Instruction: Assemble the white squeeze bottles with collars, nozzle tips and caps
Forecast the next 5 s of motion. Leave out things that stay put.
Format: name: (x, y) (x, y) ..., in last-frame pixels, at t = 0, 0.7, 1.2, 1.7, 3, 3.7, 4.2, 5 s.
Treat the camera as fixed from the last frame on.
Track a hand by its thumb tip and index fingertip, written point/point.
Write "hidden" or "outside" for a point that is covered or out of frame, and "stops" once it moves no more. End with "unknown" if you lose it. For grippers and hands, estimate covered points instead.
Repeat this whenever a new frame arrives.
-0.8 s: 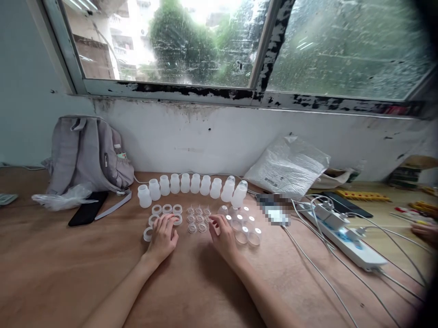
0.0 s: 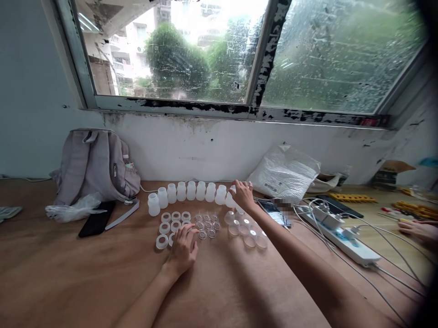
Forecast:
white squeeze bottle: (231, 200) (202, 239) (211, 258) (200, 268) (161, 222) (177, 230) (188, 239) (204, 254)
clear dome cap: (234, 189) (215, 225) (230, 235) hidden (239, 242) stops
white screw collar: (233, 192) (210, 230) (223, 242) (217, 253) (161, 207) (181, 212) (196, 220) (216, 237)
clear nozzle tip: hidden hidden hidden (225, 246) (162, 199) (182, 204) (199, 211) (220, 232)
clear nozzle tip: (203, 235) (203, 235) (203, 235) (203, 235) (189, 235) (201, 234) stops
left hand: (193, 243)/(200, 233) (207, 248)/(200, 228) (217, 258)/(216, 248) (200, 252)/(216, 260) (158, 214)/(167, 212) (177, 220)/(185, 224) (193, 231)/(195, 223) (215, 258)/(215, 249)
right hand: (232, 188)/(232, 185) (215, 221)/(217, 222) (224, 227)/(230, 238) unknown

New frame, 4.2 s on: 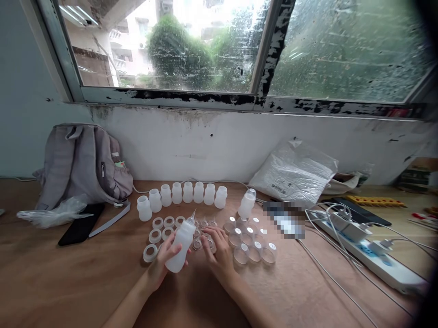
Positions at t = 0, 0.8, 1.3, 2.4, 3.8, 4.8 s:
white squeeze bottle: (179, 252) (197, 272) (186, 276) (186, 270) (179, 244) (216, 216)
white screw collar: (188, 230) (212, 251) (204, 248) (205, 244) (200, 272) (195, 272)
clear nozzle tip: (192, 220) (216, 246) (210, 240) (211, 235) (200, 265) (195, 270)
left hand: (183, 245)/(187, 234) (209, 281)/(209, 268) (186, 260)/(209, 270) (187, 254)/(204, 262) (182, 238)/(189, 243) (201, 267)/(190, 231)
right hand: (204, 238)/(201, 233) (204, 241)/(211, 250) (209, 246)/(207, 234) (215, 231)/(212, 232) (199, 259)/(194, 260) (228, 215)/(227, 215)

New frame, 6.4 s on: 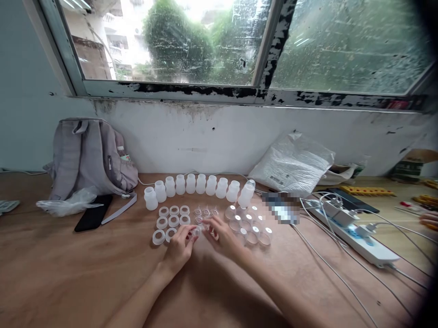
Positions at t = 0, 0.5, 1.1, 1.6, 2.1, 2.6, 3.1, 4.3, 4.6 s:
white screw collar: (197, 231) (200, 242) (201, 243) (200, 243) (198, 244) (195, 246) (187, 230) (187, 235) (186, 235)
clear nozzle tip: (201, 229) (202, 234) (203, 241) (203, 241) (202, 242) (211, 235) (219, 229) stops
left hand: (195, 237)/(198, 228) (201, 246)/(205, 236) (205, 248)/(204, 233) (203, 246)/(201, 237) (199, 245)/(203, 237) (195, 246)/(199, 241) (189, 235)/(189, 233) (192, 236)/(191, 221) (192, 236)/(191, 222)
right hand: (206, 228)/(202, 222) (204, 242)/(203, 242) (206, 239)/(206, 243) (206, 234)/(204, 243) (204, 236)/(202, 247) (202, 240)/(201, 249) (216, 230)/(216, 229) (222, 229)/(220, 224) (222, 229)/(220, 227)

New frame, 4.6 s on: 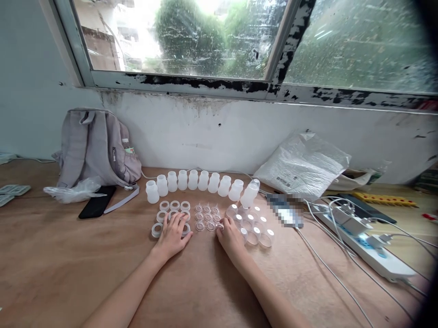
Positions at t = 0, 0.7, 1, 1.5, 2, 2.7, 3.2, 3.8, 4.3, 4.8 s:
white squeeze bottle: (249, 196) (249, 196) (249, 196) (250, 196) (193, 237) (203, 267) (197, 270) (192, 272) (192, 272) (195, 263)
clear dome cap: (255, 184) (255, 184) (255, 184) (255, 185) (204, 231) (224, 238) (227, 239) (260, 216) (271, 219) hidden
white screw collar: (253, 189) (253, 189) (253, 189) (254, 189) (201, 233) (216, 247) (217, 249) (211, 258) (212, 259) (208, 242)
clear nozzle tip: hidden hidden hidden hidden hidden hidden hidden (218, 253) (219, 255) (213, 235)
left hand: (190, 231)/(190, 217) (190, 233)/(191, 220) (189, 232)/(191, 220) (189, 230)/(192, 220) (197, 240)/(193, 223) (210, 283)/(217, 263) (197, 276)/(218, 271) (203, 284)/(210, 268) (204, 284)/(212, 269) (205, 262)/(211, 253)
right hand: (222, 227)/(219, 224) (220, 227)/(218, 224) (229, 206)/(229, 201) (252, 187)/(257, 179) (200, 240)/(203, 225) (216, 234)/(219, 243) (219, 232)/(223, 243) (256, 205)/(252, 211) (271, 218)/(269, 212) (256, 207)/(253, 205)

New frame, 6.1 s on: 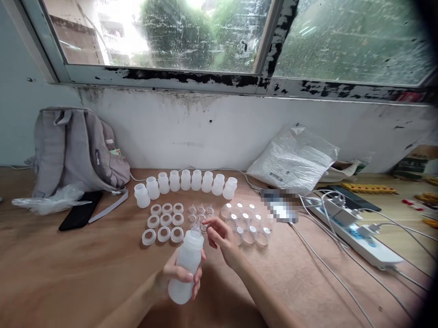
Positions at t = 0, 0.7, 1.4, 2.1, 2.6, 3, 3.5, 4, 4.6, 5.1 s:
white squeeze bottle: (185, 274) (190, 268) (170, 237) (180, 237) (191, 239) (192, 245) (253, 189) (243, 192) stops
white screw collar: (194, 240) (204, 235) (196, 246) (195, 245) (195, 245) (195, 245) (195, 247) (196, 249) (194, 249) (196, 256)
clear nozzle tip: (196, 231) (208, 228) (197, 242) (195, 242) (195, 243) (195, 244) (195, 245) (198, 247) stops
left hand: (191, 279)/(202, 258) (203, 273)/(205, 257) (180, 229)/(178, 230) (190, 242)/(185, 231) (198, 249)/(190, 222) (196, 249)/(193, 228) (197, 252)/(199, 235) (196, 251)/(200, 242) (199, 255)/(196, 245) (196, 261)/(200, 251)
right hand: (208, 229)/(204, 226) (213, 222)/(210, 226) (201, 243)/(198, 243) (199, 249)/(199, 229) (198, 244)/(203, 221) (197, 243)/(200, 226) (247, 189)/(264, 178) (242, 193)/(245, 181) (200, 239)/(201, 234) (195, 249)/(199, 252)

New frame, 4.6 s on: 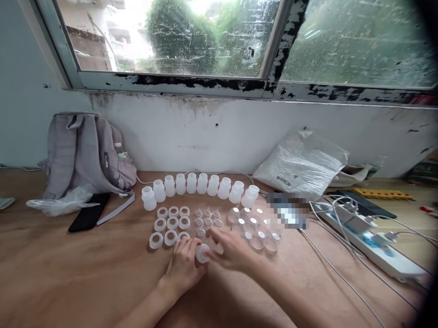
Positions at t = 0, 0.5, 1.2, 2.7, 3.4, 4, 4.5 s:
white screw collar: (203, 254) (204, 261) (202, 258) (148, 221) stops
clear nozzle tip: (204, 252) (207, 252) (210, 252) (204, 243) (202, 246) stops
left hand: (207, 260)/(204, 249) (204, 266)/(208, 255) (205, 262)/(203, 254) (151, 222)/(147, 215) (186, 224)/(189, 220) (179, 229)/(183, 227) (189, 250)/(190, 235)
right hand: (209, 244)/(209, 239) (203, 253)/(207, 257) (211, 234)/(216, 242) (210, 245)/(204, 238) (232, 227)/(227, 222) (219, 209)/(219, 210) (222, 211)/(221, 211)

